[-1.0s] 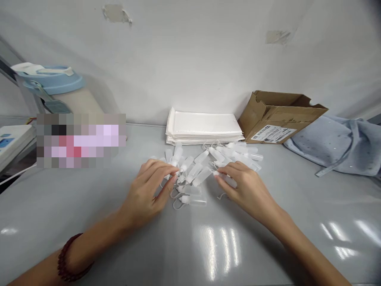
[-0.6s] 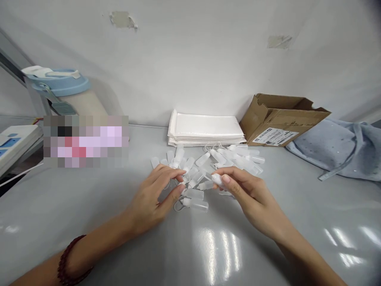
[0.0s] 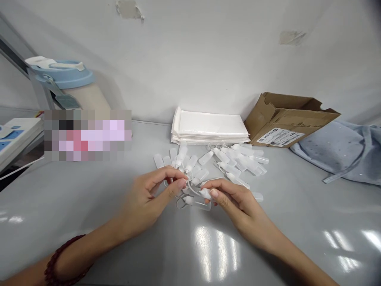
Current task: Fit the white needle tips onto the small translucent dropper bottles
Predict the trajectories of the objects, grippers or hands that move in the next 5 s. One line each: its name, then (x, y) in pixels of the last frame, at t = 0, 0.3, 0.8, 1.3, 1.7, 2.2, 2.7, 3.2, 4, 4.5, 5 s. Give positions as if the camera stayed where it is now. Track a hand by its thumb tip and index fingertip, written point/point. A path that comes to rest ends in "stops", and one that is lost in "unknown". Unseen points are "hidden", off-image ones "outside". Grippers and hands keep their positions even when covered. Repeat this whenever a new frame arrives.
translucent dropper bottle: (210, 195) (209, 195) (207, 195) (208, 198) (207, 202) (200, 169) hidden hidden hidden hidden hidden
translucent dropper bottle: (255, 196) (255, 196) (255, 196) (255, 196) (255, 196) (255, 196) (251, 198) (239, 205) (229, 213) (226, 215) (225, 217)
left hand: (183, 181)/(186, 182) (186, 187)/(189, 193) (187, 189)/(190, 194) (187, 195)/(191, 201) (188, 199)/(193, 208) (174, 180)/(181, 181) (174, 174)/(179, 176) (191, 201)/(199, 178) (195, 209)/(201, 214) (196, 212)/(203, 217) (197, 215)/(202, 224)
right hand: (211, 189)/(199, 190) (210, 191)/(198, 190) (209, 193)/(197, 193) (210, 198)/(210, 198) (208, 201)/(208, 201) (229, 182)/(231, 169) (250, 201)/(245, 200) (231, 210)/(223, 206) (223, 218)/(213, 219) (222, 222)/(216, 228) (223, 221)/(215, 228)

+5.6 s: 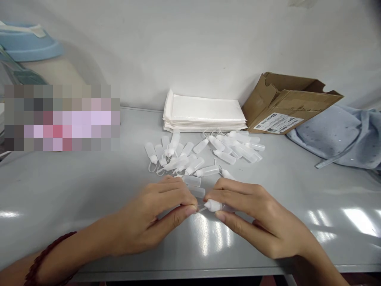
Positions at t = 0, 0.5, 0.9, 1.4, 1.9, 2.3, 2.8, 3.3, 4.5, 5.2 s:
translucent dropper bottle: (220, 207) (220, 208) (220, 209) (215, 208) (208, 208) (202, 180) (209, 169) hidden hidden hidden
translucent dropper bottle: (229, 176) (229, 176) (229, 176) (229, 176) (229, 176) (229, 176) (242, 175) (225, 185) (209, 193) (201, 191)
left hand: (190, 207)/(194, 221) (190, 209)/(193, 222) (190, 210)/(193, 223) (187, 207)/(194, 215) (187, 206)/(191, 214) (180, 185)/(180, 191) (180, 180)/(176, 190) (183, 180)/(189, 176) (185, 191)/(193, 194) (181, 188)/(188, 191)
right hand: (222, 214)/(206, 214) (222, 216)/(207, 215) (222, 216)/(206, 215) (216, 216)/(209, 221) (206, 214)/(198, 217) (218, 180)/(212, 175) (233, 177)/(235, 176) (221, 190)/(216, 176) (214, 199)/(201, 188) (205, 195)/(192, 183)

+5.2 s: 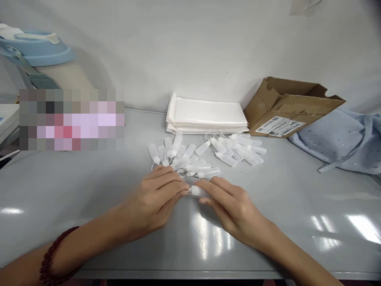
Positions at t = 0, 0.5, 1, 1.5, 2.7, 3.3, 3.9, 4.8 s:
translucent dropper bottle: (202, 191) (181, 162) hidden hidden hidden hidden hidden hidden
translucent dropper bottle: (227, 160) (225, 162) (213, 182) (206, 189) (203, 186) (203, 189) (186, 160) hidden
translucent dropper bottle: hidden hidden hidden hidden hidden (218, 152) (217, 153) (212, 180)
left hand: (183, 188)/(189, 192) (169, 161)/(172, 163) (179, 172)/(184, 163) (182, 179)/(187, 189) (181, 184)/(188, 188) (183, 188)/(189, 196) (174, 165)/(176, 163) (179, 176)/(186, 169)
right hand: (206, 196)/(194, 184) (225, 165)/(222, 161) (218, 185)/(204, 180) (212, 191)/(198, 187) (212, 191)/(200, 186) (209, 191)/(196, 191) (217, 158)/(213, 151) (219, 178)/(211, 176)

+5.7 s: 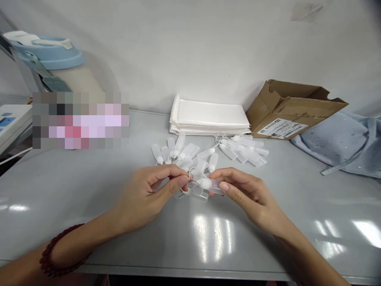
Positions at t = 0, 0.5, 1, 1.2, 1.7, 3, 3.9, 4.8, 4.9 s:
translucent dropper bottle: (205, 154) (205, 154) (205, 154) (205, 154) hidden (224, 175) (226, 178) (209, 179) (202, 161)
left hand: (187, 177)/(190, 191) (187, 180)/(189, 191) (186, 185)/(191, 193) (183, 177)/(186, 184) (179, 168)/(168, 181) (192, 189)/(196, 193) (192, 191)/(197, 195) (188, 182)/(188, 189) (185, 175)/(184, 181)
right hand: (220, 184)/(209, 182) (217, 186)/(204, 181) (213, 189)/(197, 182) (215, 181)/(205, 174) (209, 155)/(202, 158) (227, 177)/(222, 172) (227, 181)/(224, 175) (212, 184)/(210, 170) (216, 168)/(217, 150)

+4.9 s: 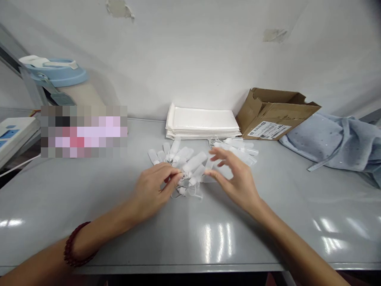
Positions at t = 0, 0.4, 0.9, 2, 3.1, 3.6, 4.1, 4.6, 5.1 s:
translucent dropper bottle: (220, 153) (221, 151) (209, 163) (199, 177) (195, 180) (182, 156) hidden hidden hidden
translucent dropper bottle: hidden hidden hidden (214, 158) (214, 158) (219, 156) (207, 169) (203, 174) (201, 177)
left hand: (180, 176)/(180, 181) (174, 168)/(176, 166) (174, 168)/(178, 153) (177, 172)/(180, 176) (179, 176)/(184, 180) (172, 164)/(177, 154) (178, 175)/(186, 175) (180, 175)/(183, 181) (180, 172)/(182, 184)
right hand: (208, 168)/(208, 152) (226, 149)/(219, 146) (217, 169)/(204, 159) (209, 179)/(194, 176) (206, 174)/(196, 170) (221, 159)/(214, 153) (218, 173)/(203, 165) (214, 181)/(201, 172) (212, 184)/(199, 174)

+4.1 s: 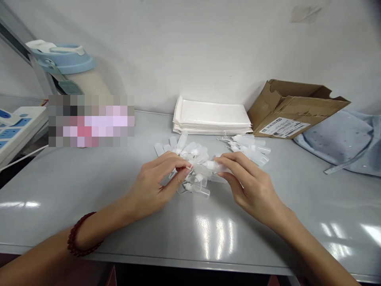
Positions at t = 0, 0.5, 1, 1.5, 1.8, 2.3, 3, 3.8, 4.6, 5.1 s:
translucent dropper bottle: (218, 167) (214, 172) (212, 175) (212, 175) (208, 176) (210, 170) (199, 153) hidden hidden hidden
translucent dropper bottle: hidden (240, 152) (240, 152) (240, 152) (240, 152) (240, 152) (244, 150) (227, 168) (219, 177) (214, 179)
left hand: (186, 170)/(194, 171) (188, 171)/(191, 177) (189, 167)/(190, 181) (189, 169)/(190, 182) (189, 171)/(191, 180) (188, 170)/(190, 178) (182, 161)/(186, 159) (191, 173)/(195, 182) (192, 179)/(200, 184) (193, 182)/(201, 184)
right hand: (229, 171)/(213, 161) (224, 179)/(211, 169) (222, 182)/(209, 171) (221, 183)/(211, 170) (217, 186)/(208, 173) (224, 174)/(217, 160) (248, 156)/(240, 148) (232, 174)/(222, 162) (231, 184)/(214, 172) (229, 186)/(211, 173)

